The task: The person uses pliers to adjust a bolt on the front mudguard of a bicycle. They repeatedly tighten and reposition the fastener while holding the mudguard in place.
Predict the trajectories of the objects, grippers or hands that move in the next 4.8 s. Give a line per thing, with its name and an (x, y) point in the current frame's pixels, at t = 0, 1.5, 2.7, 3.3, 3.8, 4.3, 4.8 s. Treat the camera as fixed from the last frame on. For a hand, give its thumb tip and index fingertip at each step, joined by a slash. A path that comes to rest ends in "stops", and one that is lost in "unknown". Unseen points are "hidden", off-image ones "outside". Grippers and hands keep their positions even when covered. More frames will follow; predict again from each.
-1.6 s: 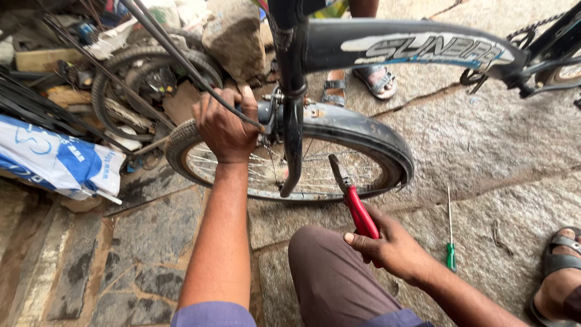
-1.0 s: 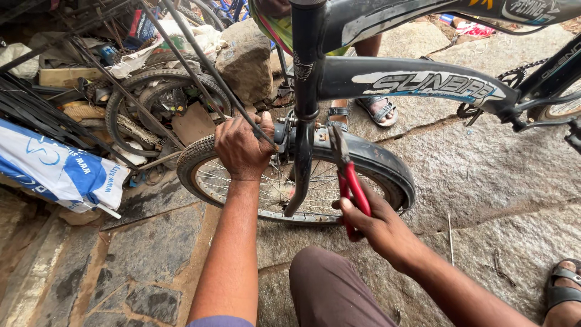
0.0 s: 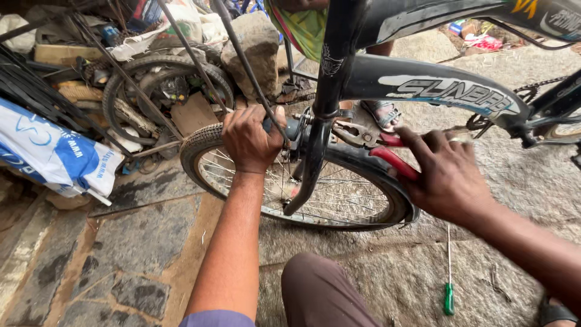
red-handled pliers: (381, 147) (387, 169) (399, 167) (372, 157) (382, 152) (400, 156) (364, 222)
bicycle front wheel with black mudguard: (298, 174) (296, 174) (306, 170) (305, 172) (295, 172) (287, 167) (287, 175)
left hand: (281, 106)/(267, 120) (280, 106)/(270, 118) (330, 125)/(302, 103) (303, 104)/(306, 98) (301, 119)/(271, 93) (384, 220)/(389, 225) (377, 220)/(387, 219)
right hand: (390, 166)/(394, 121) (396, 194)/(389, 158) (407, 184)/(394, 169) (379, 191)/(390, 177) (398, 188)/(411, 184) (404, 180)/(416, 159) (378, 178)/(382, 166)

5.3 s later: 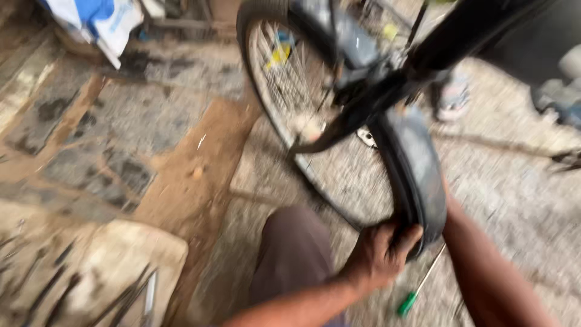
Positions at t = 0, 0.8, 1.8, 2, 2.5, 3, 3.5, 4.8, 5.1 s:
red-handled pliers: (368, 138) hidden (452, 184) (455, 178) (459, 154) (466, 155) (443, 178) (455, 167) (449, 178)
bicycle front wheel with black mudguard: (334, 127) (332, 137) (343, 144) stops
left hand: (418, 228)/(418, 226) (414, 244)/(404, 262) (399, 149)/(376, 123) (422, 168)/(414, 154) (435, 128)/(459, 134) (423, 121)/(448, 131) (452, 125)/(458, 136) (464, 117)/(474, 135) (460, 114)/(462, 139)
right hand: (426, 158)/(428, 149) (377, 282)/(387, 283) (459, 233)/(464, 173) (465, 229)/(465, 169) (445, 238)/(512, 154) (461, 235)/(533, 171) (445, 235)/(492, 176) (443, 255)/(498, 205) (465, 220)/(507, 161)

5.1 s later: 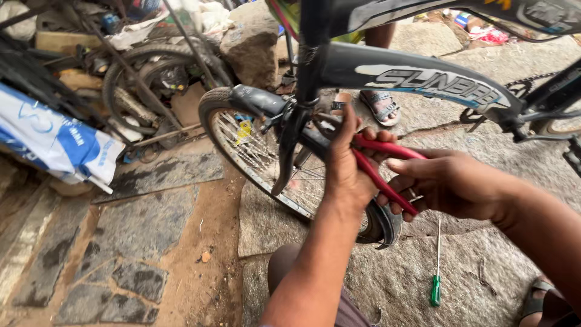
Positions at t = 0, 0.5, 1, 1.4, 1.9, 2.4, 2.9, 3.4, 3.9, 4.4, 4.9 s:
red-handled pliers: (363, 153) (371, 152) (373, 149) (373, 141) (362, 149) (374, 148) (365, 140) (367, 141) (372, 136) (368, 143) (373, 150)
left hand: (343, 110)/(358, 124) (363, 111)/(367, 125) (366, 118)/(369, 126) (368, 119)/(367, 120) (363, 120)/(368, 126) (369, 120)/(373, 121) (358, 111)/(364, 118) (359, 110)/(366, 122) (367, 113)/(374, 118) (360, 112)/(363, 119) (367, 112)/(369, 119)
right hand: (384, 174)/(397, 126) (395, 174)/(410, 127) (394, 173)/(407, 120) (394, 199)/(403, 114) (392, 198)/(393, 117) (387, 200)/(399, 114) (395, 194)/(404, 112) (387, 194)/(403, 106) (397, 186)/(409, 110) (396, 182)/(397, 138) (386, 177)/(402, 122)

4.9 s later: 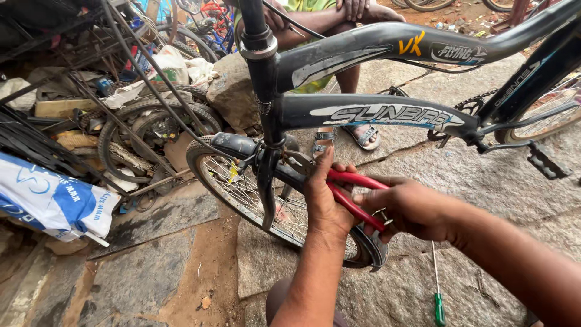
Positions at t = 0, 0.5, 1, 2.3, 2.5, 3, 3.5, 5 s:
red-handled pliers: (336, 183) (335, 183) (329, 187) (356, 167) (356, 168) (347, 172) (348, 172) (358, 177)
left hand: (325, 150)/(329, 155) (323, 148)/(329, 156) (313, 150)/(321, 160) (286, 162)/(295, 145) (283, 161)/(290, 150) (279, 162)/(289, 147) (282, 158)/(290, 148) (289, 154)/(282, 152)
right hand: (350, 206)/(359, 154) (355, 195)/(361, 156) (346, 209)/(354, 163) (370, 178)/(366, 185) (370, 181)/(365, 188) (363, 184)/(360, 191) (364, 186)/(362, 191) (368, 190)/(367, 196)

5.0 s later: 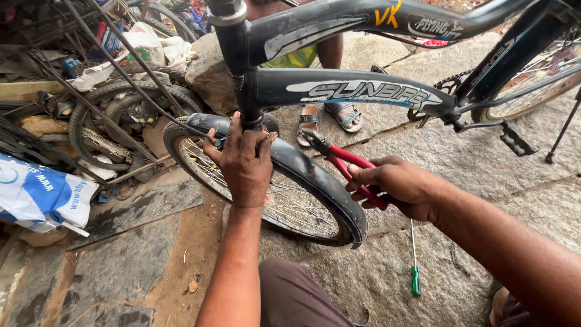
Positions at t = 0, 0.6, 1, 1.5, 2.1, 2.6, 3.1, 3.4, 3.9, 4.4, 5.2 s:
bicycle front wheel with black mudguard: (267, 182) (264, 178) (263, 180) (262, 181) (253, 180) stops
left hand: (270, 136)/(262, 134) (271, 136)/(272, 128) (270, 139)/(266, 130) (270, 135)/(267, 130) (269, 143)/(262, 133) (257, 133)/(262, 129) (263, 132)/(263, 132) (261, 132)/(261, 130) (258, 129)/(259, 129) stops

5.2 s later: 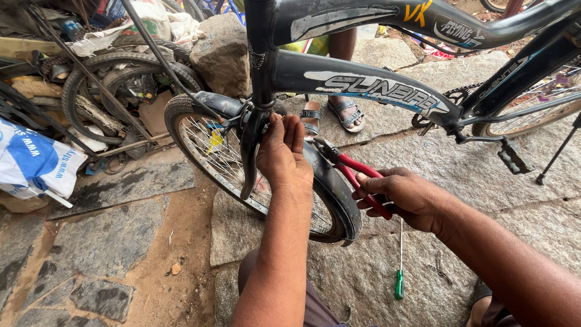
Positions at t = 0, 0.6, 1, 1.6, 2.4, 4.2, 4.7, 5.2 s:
red-handled pliers: (349, 165) (349, 165) (352, 166) (344, 165) (334, 164) (403, 254) (391, 254) (391, 254)
left hand: (276, 116)/(281, 117) (291, 136)/(292, 130) (99, 177)/(93, 175) (251, 140)/(227, 122) (276, 136)/(249, 99) unknown
right hand: (362, 181)/(359, 188) (362, 181)/(358, 188) (365, 181)/(360, 189) (362, 181)/(353, 186) (354, 184)/(344, 188) (406, 267)/(414, 266) (353, 321)/(343, 314) (360, 289)/(371, 290)

